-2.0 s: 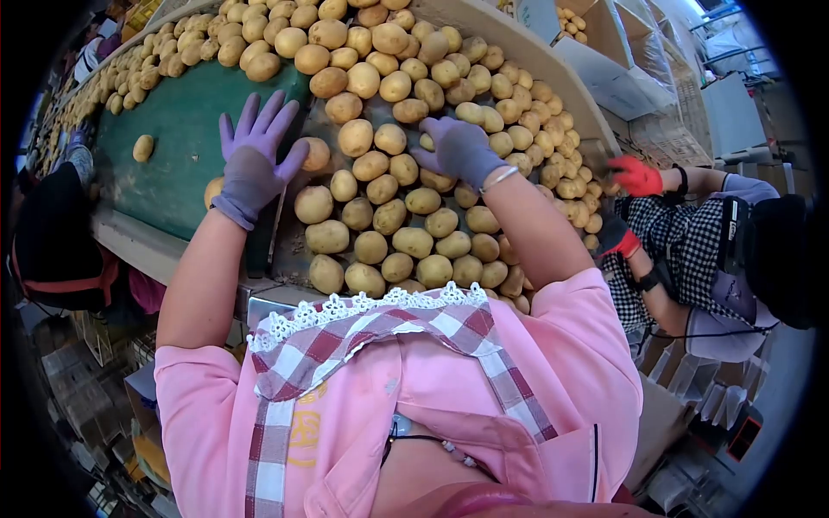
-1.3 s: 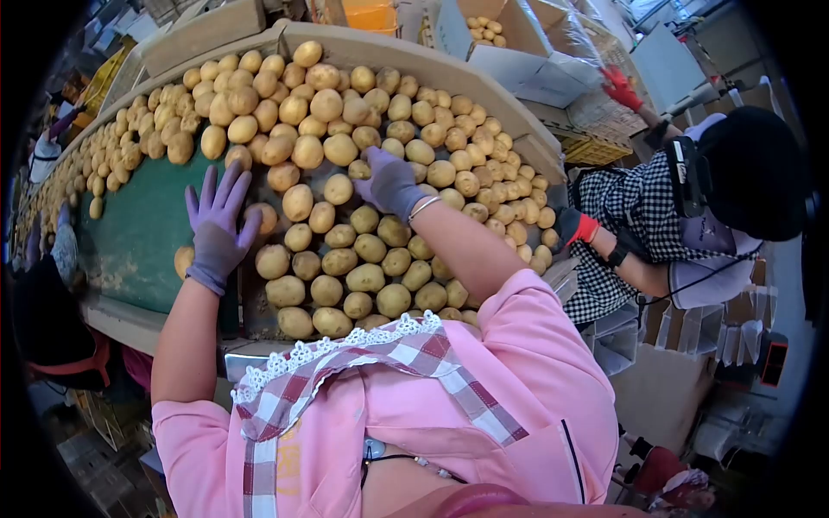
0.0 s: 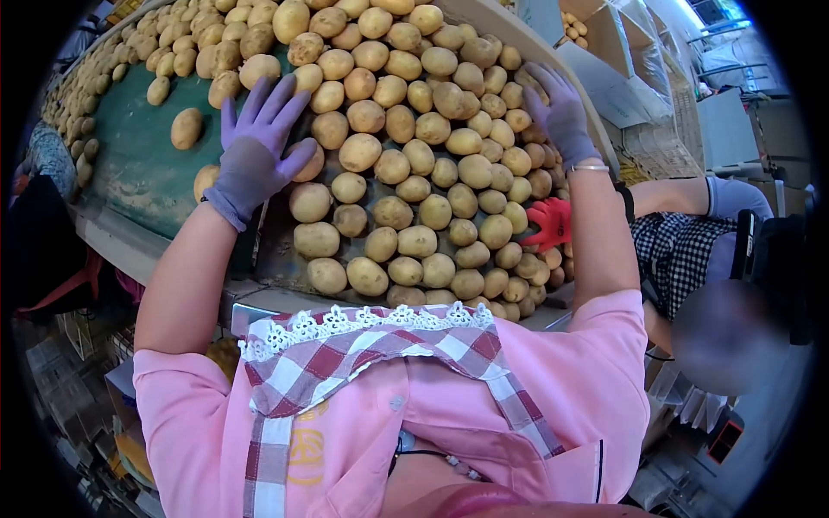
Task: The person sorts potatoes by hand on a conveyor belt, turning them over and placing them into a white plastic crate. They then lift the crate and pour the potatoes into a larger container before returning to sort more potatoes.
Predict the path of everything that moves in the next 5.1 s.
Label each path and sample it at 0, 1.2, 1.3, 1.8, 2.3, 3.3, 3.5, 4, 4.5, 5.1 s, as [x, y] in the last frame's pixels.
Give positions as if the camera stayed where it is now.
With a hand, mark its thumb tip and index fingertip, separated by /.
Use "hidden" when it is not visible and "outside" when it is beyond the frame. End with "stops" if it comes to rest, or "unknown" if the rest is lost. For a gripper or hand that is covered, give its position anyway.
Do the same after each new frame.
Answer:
handful of yellow potatoes: hidden hidden hidden hidden [449, 126] [457, 204] [657, 12] hidden hidden hidden
oval yellow potato: hidden hidden hidden hidden hidden hidden hidden hidden [426, 124] [622, 27]
left hand: [304, 141]/[305, 89] [286, 128]/[300, 83] [288, 132]/[299, 87] [278, 131]/[284, 84] [283, 130]/[297, 85] [285, 140]/[306, 90] [290, 144]/[305, 89] [292, 146]/[293, 96] [297, 144]/[304, 97] [302, 150]/[308, 99]
right hand: [526, 87]/[529, 64] [593, 31]/[618, 15] [509, 45]/[523, 14] [464, 90]/[460, 87] [460, 141]/[447, 106] [498, 160]/[431, 165] [681, 31]/[654, 21] [423, 216]/[400, 190] [414, 132]/[424, 105] [559, 72]/[577, 49]

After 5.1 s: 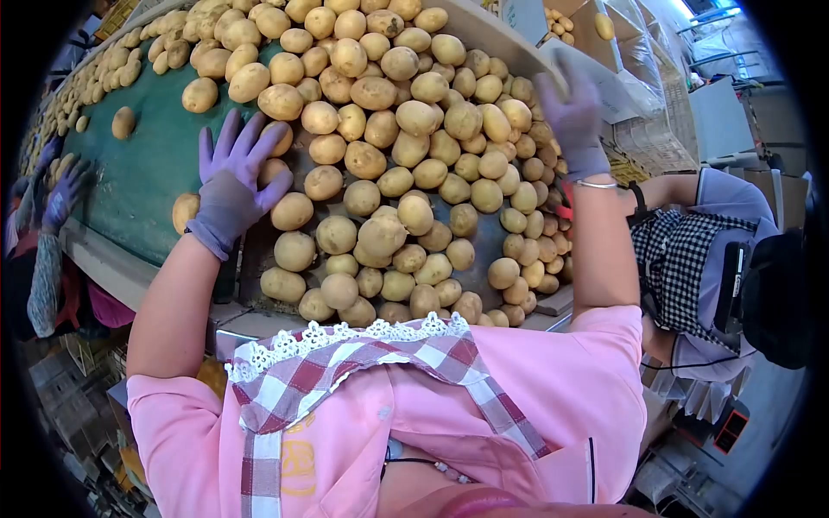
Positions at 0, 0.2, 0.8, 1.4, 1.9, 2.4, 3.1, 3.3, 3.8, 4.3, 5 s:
round yellow potato: hidden hidden [453, 266] [521, 200] hidden hidden hidden hidden hidden hidden hidden
oval yellow potato: hidden hidden hidden hidden [426, 232] [622, 34] hidden hidden hidden hidden hidden
small pale potato: hidden hidden hidden hidden hidden hidden hidden hidden [457, 185] [523, 162] hidden
left hand: [280, 174]/[282, 124] [279, 175]/[279, 125] [343, 190]/[370, 141] [277, 92]/[268, 67] [150, 152]/[127, 121] [365, 231]/[394, 193] [231, 65]/[241, 49] [165, 137]/[164, 118] [232, 111]/[228, 63] [205, 87]/[219, 52] [319, 249]/[334, 183]
right hand: [537, 77]/[556, 51] [435, 138]/[450, 101] [434, 281]/[451, 231] [504, 204]/[529, 174] [405, 255]/[421, 189] [540, 64]/[559, 57] [488, 201]/[496, 183] [508, 222]/[515, 205] [468, 196]/[459, 170] [534, 162]/[521, 140] [371, 294]/[344, 287]

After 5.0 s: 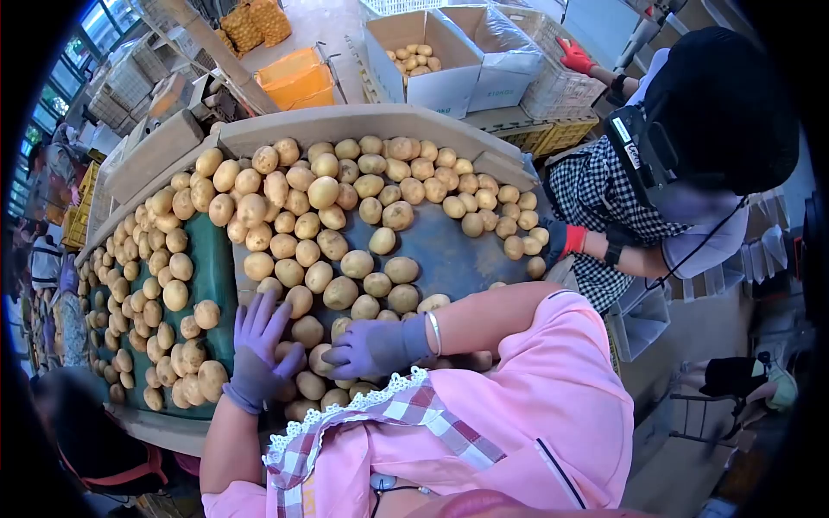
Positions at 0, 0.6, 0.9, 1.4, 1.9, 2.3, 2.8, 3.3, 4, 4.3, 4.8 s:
long knobbly potato: hidden hidden hidden hidden hidden hidden hidden hidden [285, 273] [280, 260] [220, 288]
pair of round pale potatoes: hidden hidden hidden hidden hidden hidden hidden hidden [370, 245] [381, 248] [342, 250]
left hand: [299, 351]/[285, 304] [285, 259]/[288, 220] [193, 258]/[183, 225] [288, 336]/[292, 299] [186, 273]/[174, 237] [264, 256]/[266, 214] [291, 365]/[294, 345] [289, 336]/[294, 315] [291, 288]/[298, 266] [289, 274]/[286, 235] [202, 291]/[217, 267]
right hand: [356, 368]/[332, 371] [309, 280]/[287, 254] [378, 236]/[363, 210] [354, 348]/[321, 330] [390, 184]/[382, 165] [322, 227]/[315, 180] [367, 279]/[355, 254] [354, 219]/[359, 216] [359, 229]/[352, 226] [377, 238]/[366, 223] [320, 276]/[333, 219]

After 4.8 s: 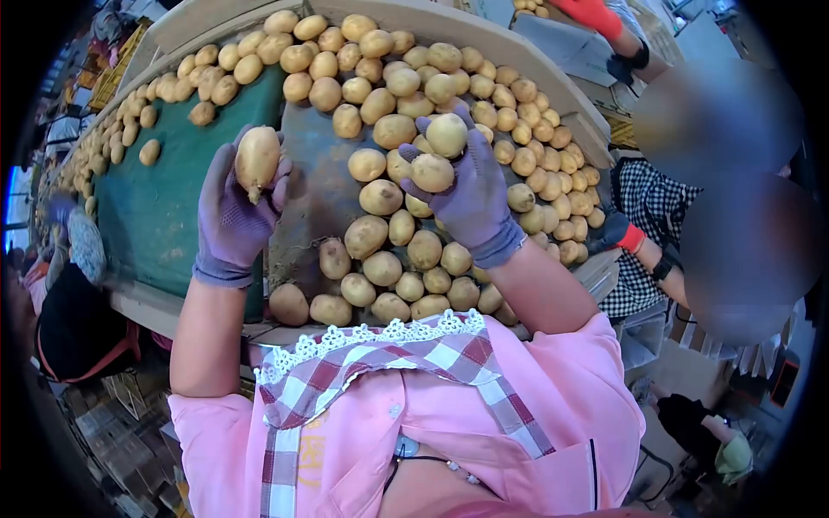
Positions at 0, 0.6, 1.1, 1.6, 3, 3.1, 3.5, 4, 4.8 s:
long knobbly potato: [258, 158] [271, 164] [298, 176] [355, 200] hidden hidden hidden hidden hidden
pair of round pale potatoes: [439, 153] [399, 197] [356, 244] hidden hidden hidden hidden hidden hidden
pair of oval yellow potatoes: hidden hidden hidden hidden hidden hidden hidden [497, 231] [502, 189]
left hand: [232, 158]/[260, 132] [246, 167]/[268, 125] [288, 173]/[303, 142] [350, 193]/[358, 166] [170, 211]/[170, 176] [151, 215]/[137, 182] [284, 170]/[305, 116] [317, 106]/[333, 86] [298, 244]/[305, 189]
right hand: [401, 174]/[438, 114] [396, 178]/[398, 143] [355, 233]/[340, 204] [575, 86]/[568, 73] [465, 260]/[459, 228] [459, 259]/[452, 221] [410, 245]/[383, 216] [496, 241]/[489, 209] [496, 184]/[491, 172]

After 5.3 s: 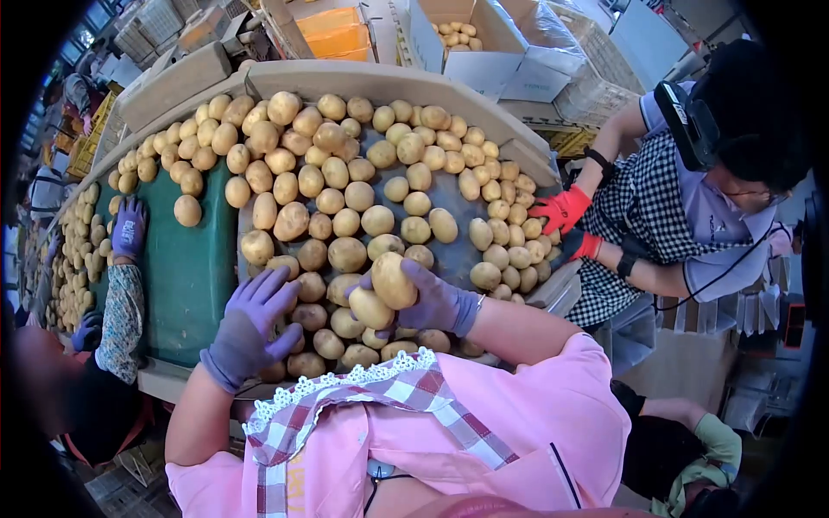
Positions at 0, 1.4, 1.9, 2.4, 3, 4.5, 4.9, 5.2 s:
large tan potato: hidden hidden [367, 270] [289, 304] [271, 273] [289, 311] [272, 316] [269, 316]
pair of blemished potatoes: hidden hidden [405, 192] [399, 186] [443, 215] [297, 250] [277, 272] [274, 268]
left hand: [296, 331]/[297, 282] [322, 278]/[333, 242] [371, 286]/[373, 257] [286, 296]/[305, 277] [257, 258]/[282, 240] [251, 262]/[300, 255] [225, 269]/[278, 248] [211, 267]/[280, 242]
right hand: [409, 257]/[365, 285] [356, 250]/[360, 236] [393, 193]/[387, 180] [376, 200]/[371, 165] [411, 179]/[406, 193] [281, 266]/[287, 228] [349, 198]/[329, 181] [511, 84]/[520, 57]

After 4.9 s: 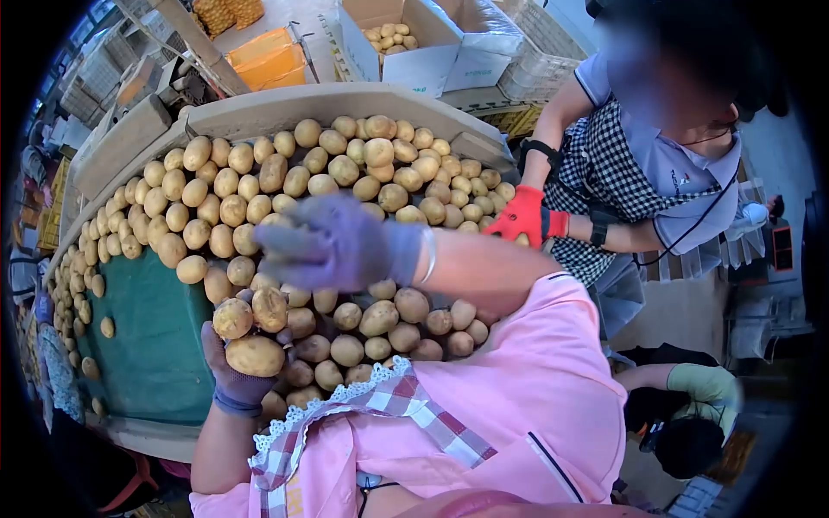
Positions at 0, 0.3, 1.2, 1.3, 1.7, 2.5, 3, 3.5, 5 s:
large tan potato: [255, 355] [252, 355] [224, 321] [224, 310] [237, 219] [144, 330] [324, 338] hidden hidden
pair of blemished potatoes: [251, 313] [247, 310] [368, 224] [365, 209] [285, 218] [341, 142] [391, 302] [440, 90] hidden
left hand: [203, 320]/[248, 290] [190, 321]/[248, 284] [191, 319]/[220, 282] [213, 305]/[229, 269] [243, 227]/[238, 196] [147, 324]/[133, 300] [318, 309]/[336, 307] [291, 205]/[290, 158] [124, 300]/[108, 268]
right hand: [300, 231]/[277, 220] [440, 85]/[445, 57] [385, 202]/[352, 207] [369, 178]/[352, 186] [282, 239]/[284, 207] [317, 150]/[321, 127] [377, 290]/[359, 290] [435, 68]/[431, 66] [355, 275]/[341, 251]

